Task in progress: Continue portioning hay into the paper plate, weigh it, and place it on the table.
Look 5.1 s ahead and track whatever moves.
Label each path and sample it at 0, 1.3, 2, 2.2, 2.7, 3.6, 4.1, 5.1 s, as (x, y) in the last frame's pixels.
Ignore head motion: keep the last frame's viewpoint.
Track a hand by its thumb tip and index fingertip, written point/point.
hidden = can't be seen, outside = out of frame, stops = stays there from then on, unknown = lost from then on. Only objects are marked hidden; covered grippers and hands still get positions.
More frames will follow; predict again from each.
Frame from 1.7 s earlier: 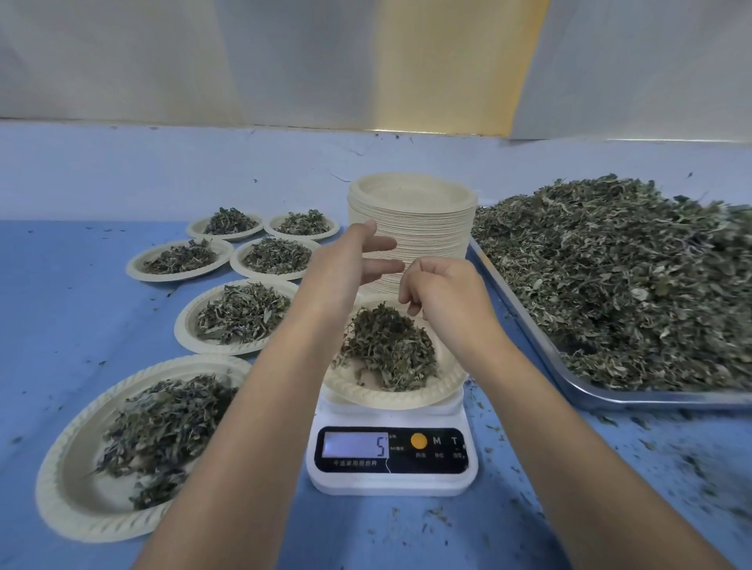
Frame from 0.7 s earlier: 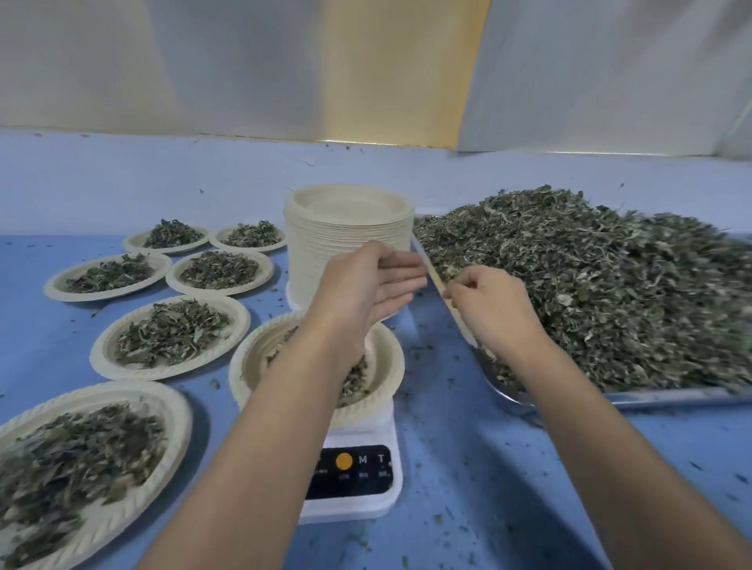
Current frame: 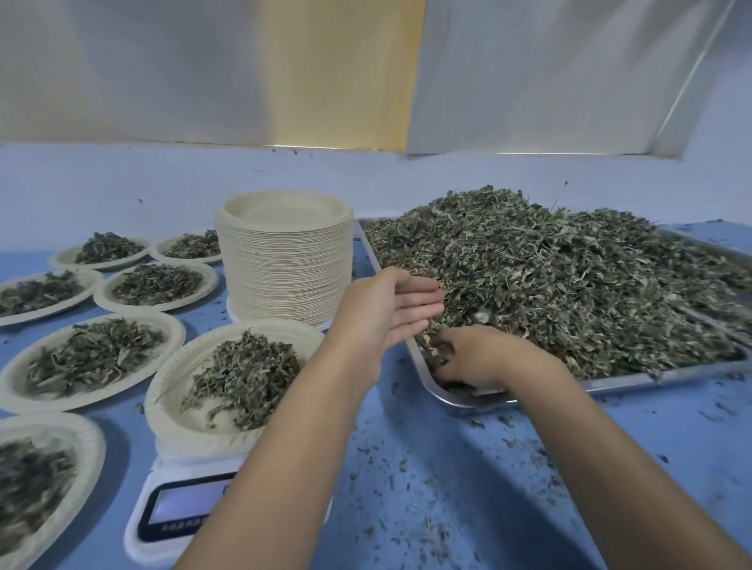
small pinch of dried hay: hidden (242, 312) (237, 280) (245, 283) (248, 264) (201, 280) (196, 282) (214, 287)
left hand: (405, 275)/(442, 286) (160, 242)/(204, 238) (168, 248)/(205, 244) (168, 249)/(206, 245) (208, 246)/(242, 252) (197, 258)/(216, 252) (194, 260)/(210, 254) (218, 266)/(236, 256)
right hand: (431, 374)/(426, 341) (219, 323)/(221, 316) (234, 270)/(245, 294) (239, 275)/(247, 295) (242, 262)/(244, 267) (245, 292)/(235, 287) (218, 373)/(235, 310) (269, 281)/(258, 280)

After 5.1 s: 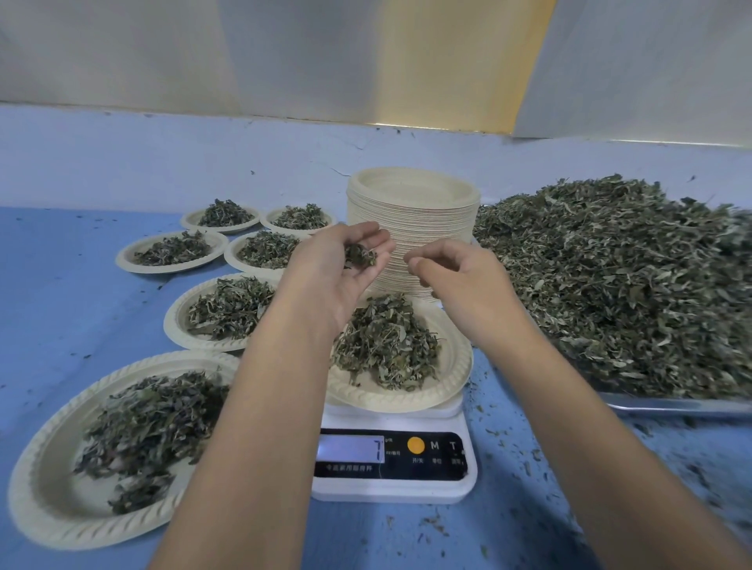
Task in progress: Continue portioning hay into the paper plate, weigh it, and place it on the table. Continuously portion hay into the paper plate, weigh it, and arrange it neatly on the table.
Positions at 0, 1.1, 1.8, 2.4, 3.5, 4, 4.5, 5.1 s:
beige paper plate: (392, 353) (392, 353) (392, 353) (392, 353) (167, 303) (81, 313) (84, 307) (96, 308)
left hand: (365, 237)/(384, 228) (558, 209)/(589, 247) (413, 228)/(427, 227) (311, 262)/(343, 274) (103, 287)/(102, 277) (17, 330)/outside (23, 311)/(26, 316) (37, 325)/(27, 319)
right hand: (412, 255)/(400, 253) (613, 239)/(599, 233) (457, 243)/(444, 227) (443, 291)/(424, 275) (280, 256)/(255, 240) (238, 264)/(208, 252) (244, 277)/(212, 264) (261, 279)/(226, 267)

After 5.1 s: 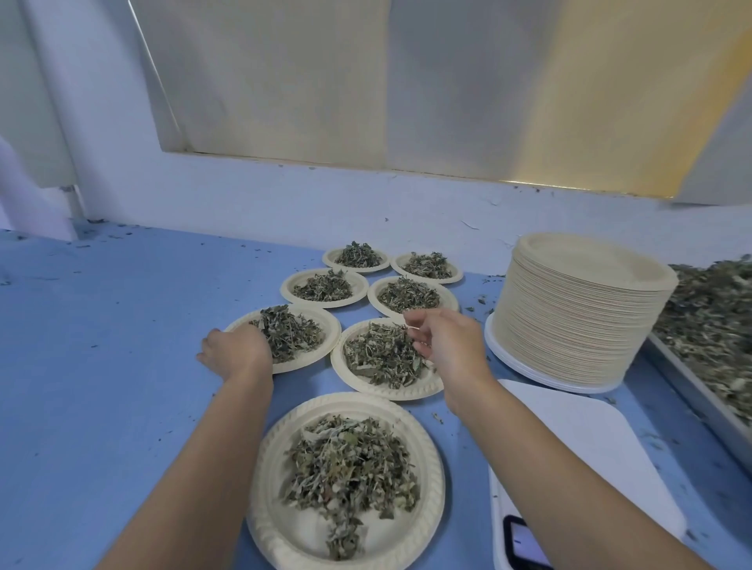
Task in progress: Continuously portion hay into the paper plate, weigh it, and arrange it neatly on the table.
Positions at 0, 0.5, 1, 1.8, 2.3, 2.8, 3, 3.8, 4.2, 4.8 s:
beige paper plate: (595, 262) (595, 262) (595, 262) (601, 258) (605, 235) (589, 290) (614, 327) (588, 439) (590, 444) (603, 444)
left hand: (236, 344)/(223, 335) (264, 307)/(249, 292) (470, 262)/(499, 259) (497, 267)/(537, 258) (508, 274)/(535, 270) (507, 290)/(514, 291) (521, 313)/(523, 294) (496, 362)/(482, 401) (485, 369)/(470, 394) (738, 390)/(702, 421)
right hand: (428, 333)/(401, 319) (428, 333)/(403, 319) (541, 268)/(528, 264) (592, 272)/(570, 270) (609, 271)/(577, 245) (628, 303)/(636, 258) (705, 323)/(696, 288) (637, 385)/(686, 420) (641, 387)/(696, 420) outside

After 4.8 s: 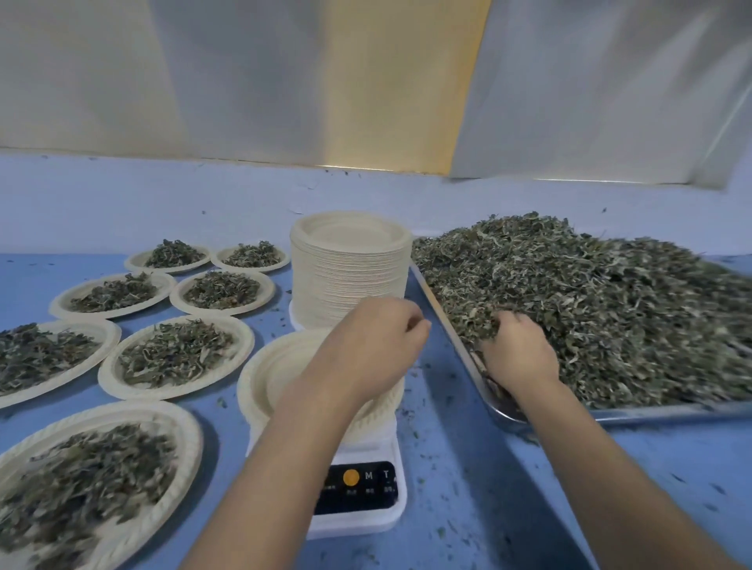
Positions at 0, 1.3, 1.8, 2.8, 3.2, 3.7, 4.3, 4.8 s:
handful of dried hay: hidden hidden hidden (480, 301) (451, 257) (312, 327) (314, 343) (312, 337)
left hand: (423, 316)/(404, 346) (434, 308)/(431, 328) (434, 309)/(427, 331) (411, 314)/(403, 335) (361, 291)/(376, 304) (276, 271)/(308, 290) (295, 288)/(307, 291) (268, 299)/(285, 294)
right hand: (486, 334)/(498, 318) (460, 318)/(459, 318) (456, 325)/(451, 319) (489, 278)/(484, 275) (472, 232)/(457, 219) (298, 291)/(293, 302) (289, 320)/(302, 281) (319, 310)/(321, 277)

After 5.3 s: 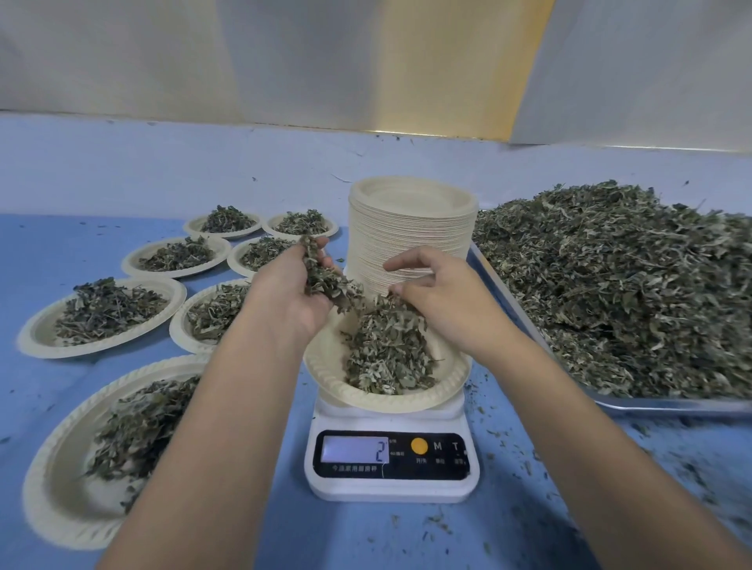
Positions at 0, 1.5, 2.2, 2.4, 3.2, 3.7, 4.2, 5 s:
handful of dried hay: (328, 277) (345, 274) (350, 271) (350, 277) (333, 265) (354, 248) (331, 248) (372, 262)
left hand: (314, 246)/(328, 240) (338, 249)/(347, 238) (339, 257)/(351, 244) (335, 260)/(342, 248) (333, 250)/(346, 237) (353, 227)/(373, 217) (331, 232)/(349, 217) (374, 241)/(388, 230)
right hand: (393, 281)/(382, 265) (380, 261)/(382, 248) (363, 287)/(375, 269) (374, 285)/(380, 268) (378, 274)/(381, 270) (383, 259)/(377, 250) (390, 283)/(386, 274) (364, 270)/(360, 240)

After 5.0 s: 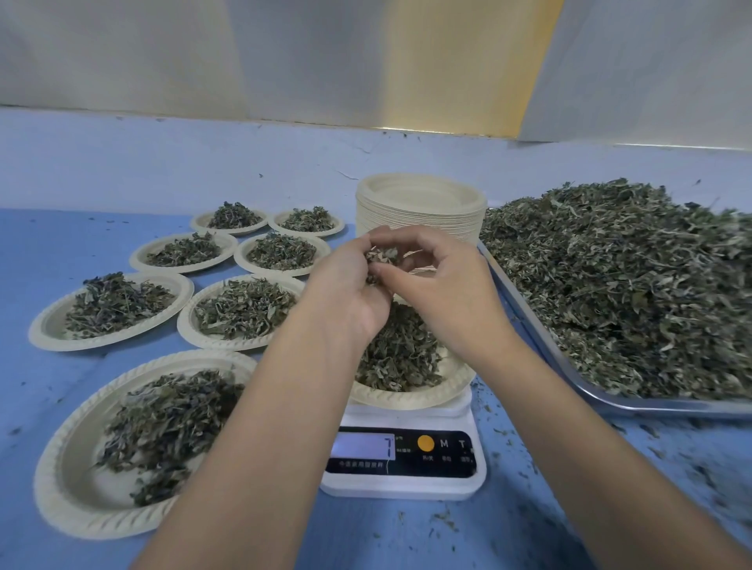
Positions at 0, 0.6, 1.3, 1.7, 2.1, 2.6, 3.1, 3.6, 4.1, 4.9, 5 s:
beige paper plate: (399, 354) (399, 354) (399, 354) (399, 354) (399, 354) (399, 354) (386, 350) (257, 315) (11, 336) outside outside
handful of dried hay: (380, 259) (449, 256) hidden hidden hidden hidden hidden hidden hidden hidden hidden
left hand: (382, 237)/(396, 227) (454, 211)/(465, 218) (583, 211)/(594, 240) (526, 230)/(547, 234) (403, 222)/(437, 229) (325, 262)/(344, 258) (332, 318)/(336, 290) (210, 297)/(216, 268) outside outside outside
right hand: (371, 266)/(368, 236) (481, 243)/(471, 230) (589, 257)/(597, 246) (552, 247)/(548, 225) (478, 253)/(458, 243) (463, 286)/(442, 274) (452, 292)/(431, 277) (339, 285)/(339, 267) (157, 306)/(157, 306) (65, 367)/(88, 357) (68, 366)/(88, 357)

